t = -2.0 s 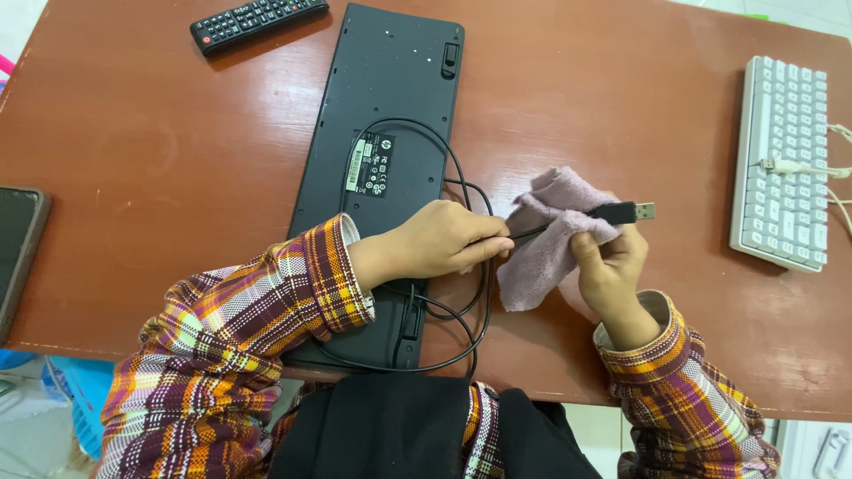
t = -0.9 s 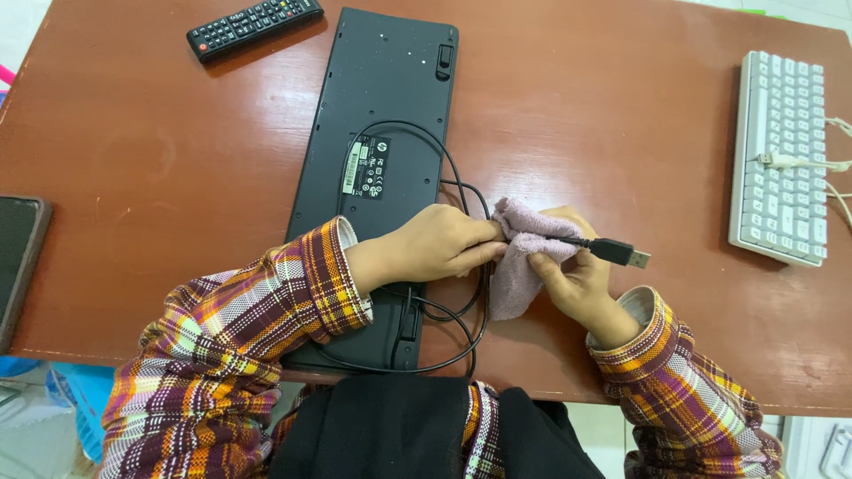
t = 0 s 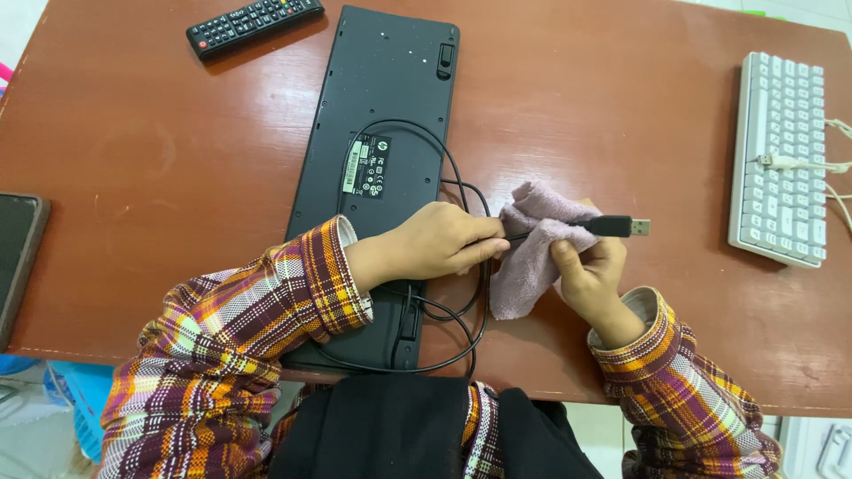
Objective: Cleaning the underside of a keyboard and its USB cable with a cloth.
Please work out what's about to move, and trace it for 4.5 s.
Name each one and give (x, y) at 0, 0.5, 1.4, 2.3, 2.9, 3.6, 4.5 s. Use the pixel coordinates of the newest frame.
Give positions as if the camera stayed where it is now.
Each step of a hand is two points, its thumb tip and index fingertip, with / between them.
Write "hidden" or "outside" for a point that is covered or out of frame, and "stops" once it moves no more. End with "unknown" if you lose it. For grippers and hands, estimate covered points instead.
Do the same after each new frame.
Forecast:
lilac cleaning cloth: (537, 247) (545, 242) (549, 239) (554, 237) (550, 236) (574, 222) (541, 240)
right hand: (557, 240)/(552, 225) (566, 239)/(564, 222) (576, 234)/(572, 219) (602, 223)/(586, 206) (589, 221)/(561, 191) (624, 212)/(601, 192) (582, 226)/(573, 214)

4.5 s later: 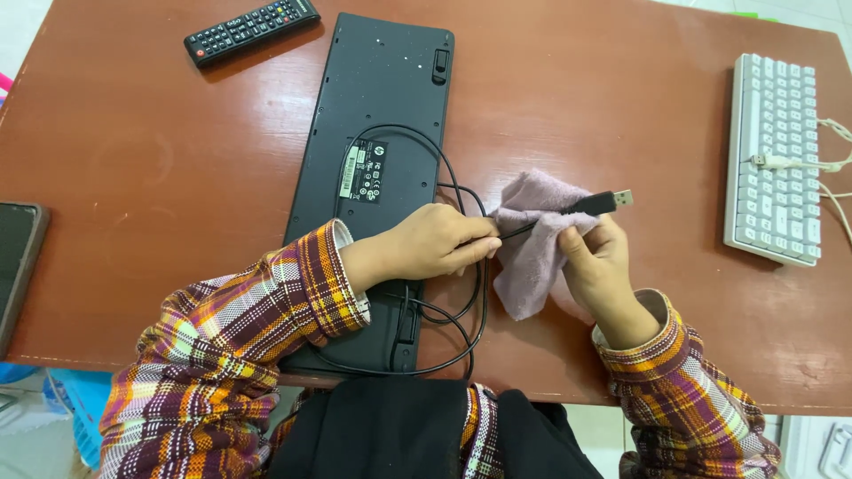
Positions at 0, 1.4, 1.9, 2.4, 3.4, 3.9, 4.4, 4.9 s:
lilac cleaning cloth: (538, 241) (530, 245) (530, 249) (523, 256) (556, 243) (530, 266) (528, 270) (515, 228)
left hand: (497, 245)/(490, 248) (498, 246)/(490, 250) (496, 246)/(489, 250) (498, 251)/(495, 249) (504, 246)/(490, 258) (507, 255)/(488, 259) (515, 220)/(521, 191) (473, 236)/(500, 224)
right hand: (579, 226)/(569, 214) (565, 229)/(553, 217) (565, 231)/(552, 222) (539, 243)/(531, 222) (588, 221)/(574, 212) (549, 242)/(534, 227) (523, 258)/(512, 245) (493, 244)/(506, 216)

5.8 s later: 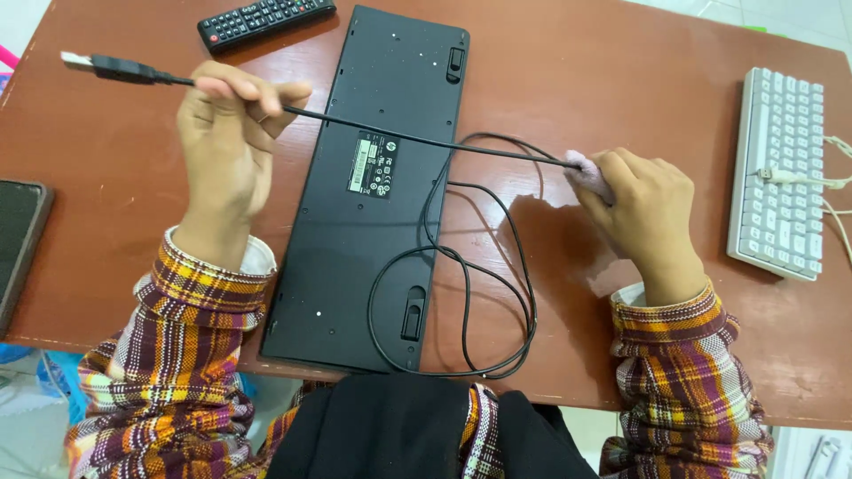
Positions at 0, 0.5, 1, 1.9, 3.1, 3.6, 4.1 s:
lilac cleaning cloth: (587, 176) (628, 153) (625, 171) (611, 203) (636, 169) (664, 163) (666, 175)
black USB keyboard cable: (446, 200) (485, 208) (440, 218) (519, 284) (523, 182) (516, 105) (505, 169)
left hand: (212, 84)/(255, 103) outside/(51, 58) (197, 51)/(216, 74) (572, 276)/(544, 225) outside/(141, 33) unknown
right hand: (571, 173)/(594, 173) (621, 147)/(638, 159) (623, 157)/(633, 150) (562, 218)/(572, 201) (622, 164)/(639, 167) (659, 164)/(674, 169) (671, 155)/(684, 153)

